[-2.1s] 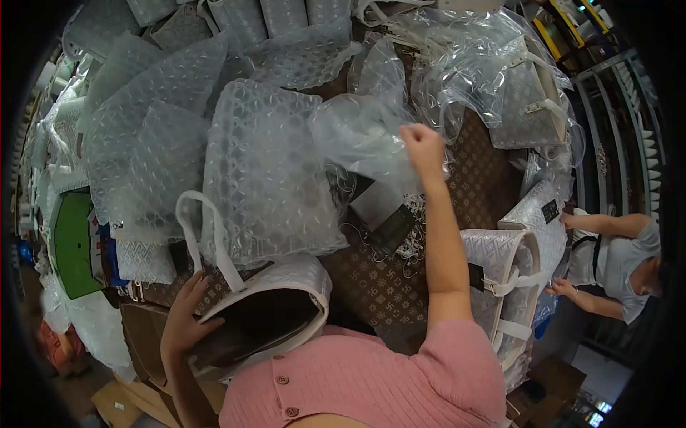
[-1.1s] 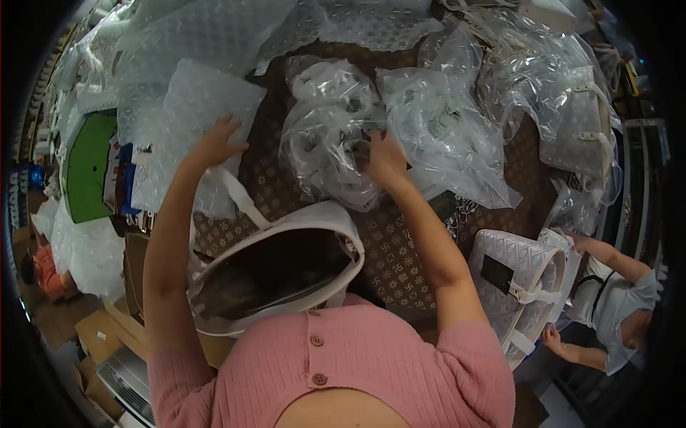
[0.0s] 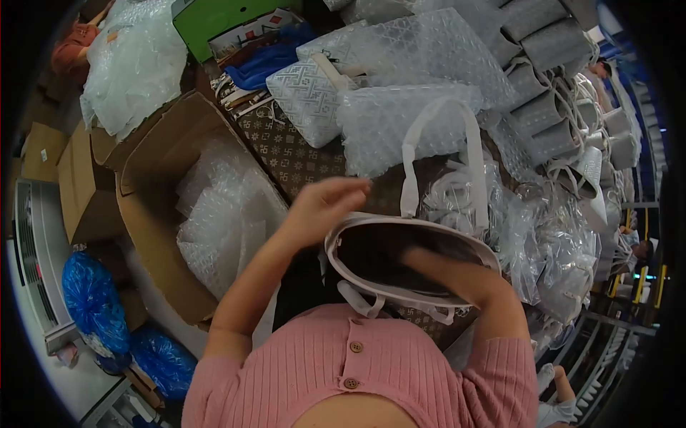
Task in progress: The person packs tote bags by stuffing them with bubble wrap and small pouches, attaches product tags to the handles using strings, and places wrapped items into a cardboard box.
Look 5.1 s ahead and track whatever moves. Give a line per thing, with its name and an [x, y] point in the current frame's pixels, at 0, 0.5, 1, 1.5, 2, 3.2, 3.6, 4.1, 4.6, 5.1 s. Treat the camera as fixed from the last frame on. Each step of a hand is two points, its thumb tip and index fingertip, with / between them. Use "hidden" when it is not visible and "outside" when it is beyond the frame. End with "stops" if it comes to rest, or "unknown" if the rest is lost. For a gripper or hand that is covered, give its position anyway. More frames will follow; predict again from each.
white patterned tote bag: [407, 260] [424, 261] [444, 330] [444, 330] [444, 330] [444, 330] [444, 330] [444, 330] [444, 330] [405, 271]
bubble wrap sheet: [407, 123] [415, 136] [500, 126] [478, 215] [582, 225] [428, 264] [463, 295] [481, 277] [590, 369] [507, 219]
coiled white strap: [445, 260] [394, 251] stops
left hand: [352, 194]/[362, 178] [386, 125]/[386, 103] [454, 263]/[475, 210] [391, 141]/[379, 97] [342, 29]/[381, 17] [481, 131]/[480, 109] [500, 209]/[518, 187] [434, 254]/[421, 191] [500, 358]/[572, 365] [354, 288]/[366, 284]
right hand: [373, 237]/[369, 227] [450, 248]/[445, 234] [539, 192]/[542, 165] [515, 314]/[517, 296] [540, 318]/[559, 314] [502, 344]/[506, 329] [491, 378]/[499, 367] [419, 351]/[426, 338] [583, 323]/[632, 291] [544, 251]/[558, 232]

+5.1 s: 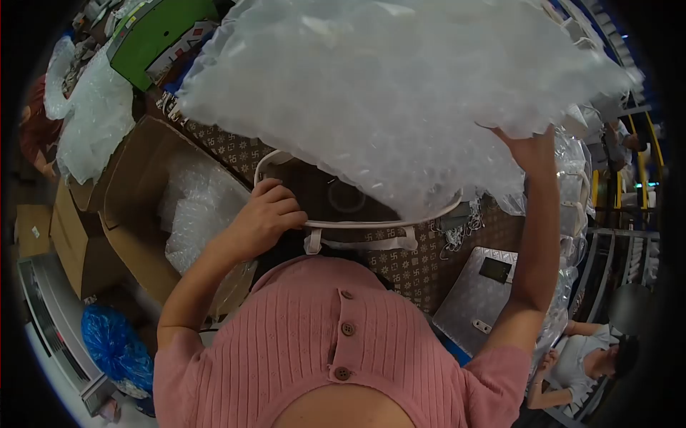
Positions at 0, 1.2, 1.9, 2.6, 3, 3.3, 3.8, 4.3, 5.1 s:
white patterned tote bag: [343, 198] [354, 177] [369, 148] [356, 215] [356, 202] [364, 181] [367, 176] [366, 176] [362, 184]
bubble wrap sheet: [407, 96] [337, 177] [367, 149] [387, 216] [371, 208] [365, 152] stops
small patterned pouch: hidden [247, 74] [260, 47] [413, 143] [373, 167] [362, 190] [356, 190] [367, 189] [367, 189]
left hand: [292, 227]/[301, 219] [236, 82]/[226, 70] [227, 51]/[235, 38] [317, 189]/[333, 178] [313, 189]/[320, 180] [291, 211]/[297, 203] [301, 199]/[311, 198] [303, 198]/[319, 194] [302, 211]/[308, 210]
right hand: [482, 125]/[491, 99] [414, 200]/[395, 176] [402, 88]/[417, 32] [440, 193]/[453, 154] [415, 192]/[416, 158] [377, 198]/[370, 178] [375, 191]/[372, 171] [424, 304]/[418, 277] [368, 201]/[360, 193]

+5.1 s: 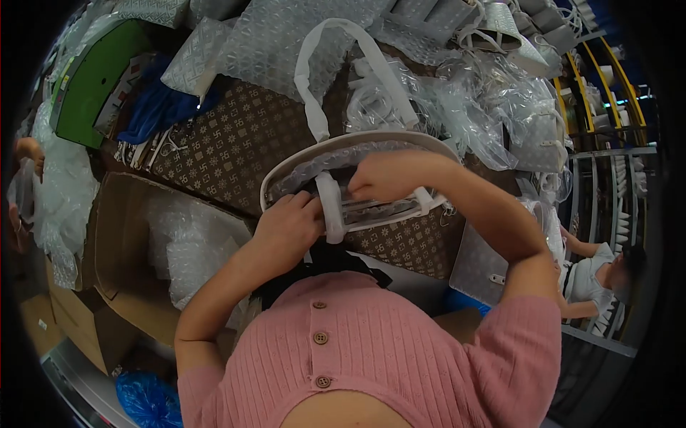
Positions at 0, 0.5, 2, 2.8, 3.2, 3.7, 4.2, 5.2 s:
white patterned tote bag: [359, 184] [366, 176] [339, 163] stops
white tag string: hidden hidden [433, 223] [465, 242] [472, 238] [459, 254] [461, 243] [465, 236]
dark product tag: hidden hidden hidden hidden [457, 171] [426, 224] [441, 216] [451, 246]
left hand: [311, 231]/[316, 228] [312, 236]/[316, 224] [391, 224]/[401, 206] [440, 191]/[440, 187] [448, 177]/[450, 175] [418, 230]/[431, 217] [432, 223]/[447, 206] [450, 241]/[449, 225]
right hand: [373, 202]/[361, 194] [476, 39]/[457, 41] [427, 236]/[431, 234] [464, 246]/[464, 246] [471, 241]/[469, 242] [460, 255]/[456, 257] [461, 246]/[460, 246] [467, 238]/[466, 236]

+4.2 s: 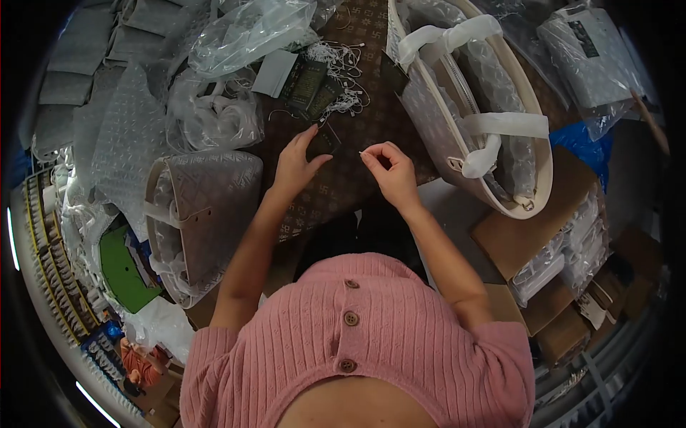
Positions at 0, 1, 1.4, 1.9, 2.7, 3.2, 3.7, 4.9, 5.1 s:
white tag string: [362, 153] [323, 161] [267, 132] [261, 165] [200, 241] [181, 270] [184, 277] [211, 290] [209, 290]
dark product tag: [325, 139] [316, 192] [269, 166] [257, 183] [215, 280] hidden hidden [212, 286] [214, 286]
left hand: [325, 156]/[316, 126] [308, 189]/[311, 160] [248, 164]/[270, 129] [260, 202]/[256, 167] [210, 282]/[203, 283] [182, 291]/[182, 285] [188, 285]/[185, 279] [217, 296]/[220, 295] [216, 294]/[219, 292]
right hand: [364, 157]/[367, 157] [328, 161]/[326, 159] [272, 134]/[276, 134] [265, 166]/[268, 166] [220, 271]/[207, 268] [182, 268]/[181, 263] [186, 282]/[183, 276] [224, 296]/[225, 292] [222, 295]/[223, 291]

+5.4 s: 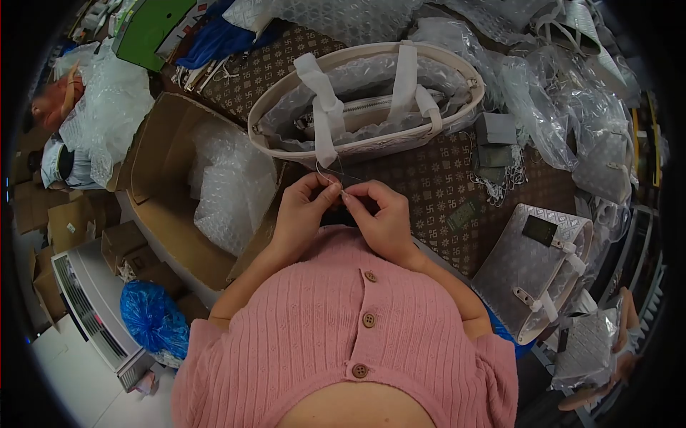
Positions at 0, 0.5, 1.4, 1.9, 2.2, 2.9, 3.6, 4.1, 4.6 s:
white patterned tote bag: [364, 107] [364, 107] [451, 175] [567, 372] [589, 349] [566, 305] [575, 319] stops
white patterned tote bag: [603, 166] [603, 166] [603, 166] [603, 166] [603, 166] [616, 168] [578, 157] [411, 144] [401, 178]
left hand: [336, 187]/[337, 189] [271, 165]/[269, 163] [410, 171]/[429, 135] [453, 187]/[468, 176] [506, 258]/[496, 234] [612, 210]/[621, 201] [608, 122]/[631, 131] [295, 174]/[311, 170] [344, 17]/[354, 26]
right hand: [347, 200]/[349, 195] [387, 179]/[389, 171] [475, 197]/[482, 178] [542, 414]/[553, 400] [595, 388]/[603, 378] [581, 322]/[587, 319] [592, 293]/[605, 293] [479, 231]/[486, 228] [381, 229]/[370, 230]

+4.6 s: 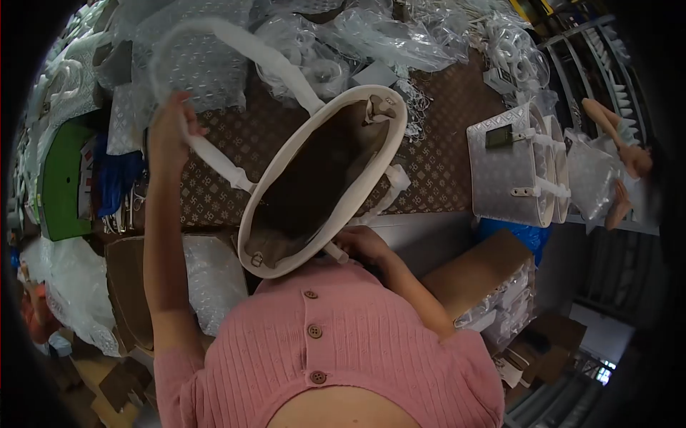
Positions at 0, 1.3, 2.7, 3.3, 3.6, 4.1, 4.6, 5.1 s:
white patterned tote bag: [322, 182] [307, 172] [293, 183] stops
coiled white strap: hidden [368, 21] hidden hidden hidden hidden [310, 172] [310, 172]
bubble wrap sheet: [193, 59] [193, 59] [204, 40] [162, 219] [187, 183] [179, 188] [224, 115] outside
left hand: [182, 100]/[195, 99] [239, 154]/[250, 135] [170, 213]/[154, 203] [143, 296]/[130, 299] [175, 206]/[151, 203] [145, 254]/[124, 257] [103, 266]/[69, 244] [232, 219]/[225, 194]
right hand: [337, 232]/[330, 239] [369, 18]/[385, 16] [162, 81]/[160, 80] [170, 197]/[149, 187] [190, 148]/[177, 131] [188, 127]/[196, 119] [157, 106]/[168, 97] outside

